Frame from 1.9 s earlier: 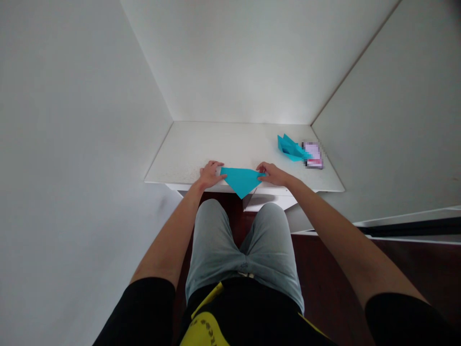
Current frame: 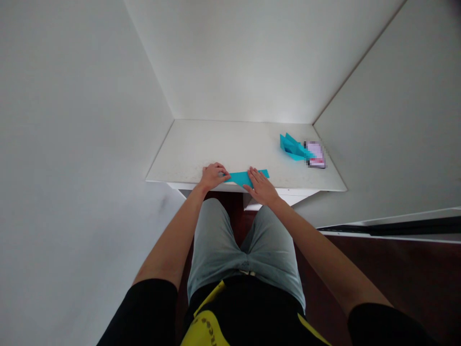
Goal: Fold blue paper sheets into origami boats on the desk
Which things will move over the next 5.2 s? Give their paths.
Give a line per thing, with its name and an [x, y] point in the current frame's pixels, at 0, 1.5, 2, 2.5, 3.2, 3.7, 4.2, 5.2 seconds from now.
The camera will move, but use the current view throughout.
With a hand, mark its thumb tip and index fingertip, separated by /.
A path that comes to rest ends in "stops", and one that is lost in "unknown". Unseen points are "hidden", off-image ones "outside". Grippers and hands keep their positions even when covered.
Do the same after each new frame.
folded blue paper sheet: [242, 179] [248, 174] [248, 174] [249, 176] [250, 177] [254, 176] [253, 170] [249, 166]
left hand: [229, 176]/[228, 176] [234, 178]/[233, 180] [233, 180]/[236, 175] [237, 186]/[233, 180] [240, 185]/[238, 177] [238, 179]/[240, 177] [241, 179]/[242, 171] [251, 172]/[243, 162]
right hand: [244, 185]/[246, 170] [263, 171]/[265, 174] [259, 184]/[260, 174] [262, 186]/[260, 177] [261, 183]/[260, 178] [259, 179]/[267, 167] [258, 165]/[264, 159] [248, 172]/[248, 165]

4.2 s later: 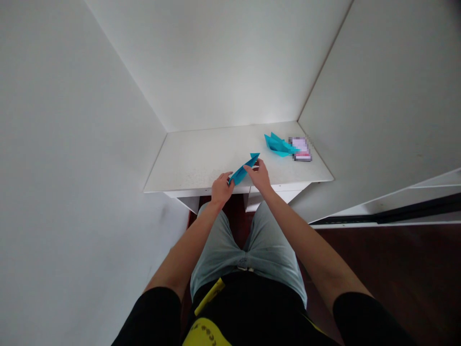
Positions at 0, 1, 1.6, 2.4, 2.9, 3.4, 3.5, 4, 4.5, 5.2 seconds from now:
folded blue paper sheet: [242, 171] [238, 168] [234, 178] [233, 178] [234, 179] [231, 176] [234, 176] [235, 178] [242, 167] [237, 179]
left hand: [231, 180]/[232, 173] [240, 173]/[233, 164] [224, 178]/[227, 168] [229, 186]/[225, 178] [223, 177]/[225, 172] [223, 178]/[226, 173] [222, 178]/[225, 172] [222, 176]/[226, 174] [219, 170]/[223, 171] [226, 179]/[228, 175]
right hand: [246, 165]/[252, 159] [238, 173]/[238, 167] [244, 176]/[238, 170] [240, 179]/[240, 175] [244, 174]/[245, 174] [227, 184]/[225, 173] [222, 189]/[220, 176] [243, 193]/[242, 176] [248, 176]/[249, 176] [250, 176]/[246, 175]

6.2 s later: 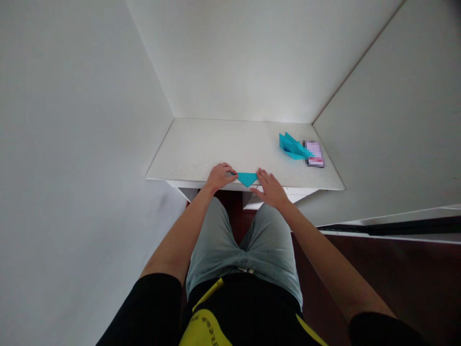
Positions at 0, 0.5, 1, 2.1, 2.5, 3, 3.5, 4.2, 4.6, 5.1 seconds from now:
folded blue paper sheet: [247, 179] [245, 177] [241, 165] [242, 166] [241, 166] stops
left hand: [236, 176]/[235, 175] [235, 171]/[234, 171] [235, 174]/[234, 162] [243, 175]/[243, 163] [244, 172]/[240, 161] [243, 172]/[240, 162] [241, 168]/[239, 160] stops
right hand: [251, 188]/[254, 171] [254, 180]/[256, 182] [249, 167]/[251, 172] [243, 171]/[244, 170] [245, 169]/[244, 163] [244, 169]/[241, 161] [243, 168]/[242, 161] [241, 171]/[242, 161] stops

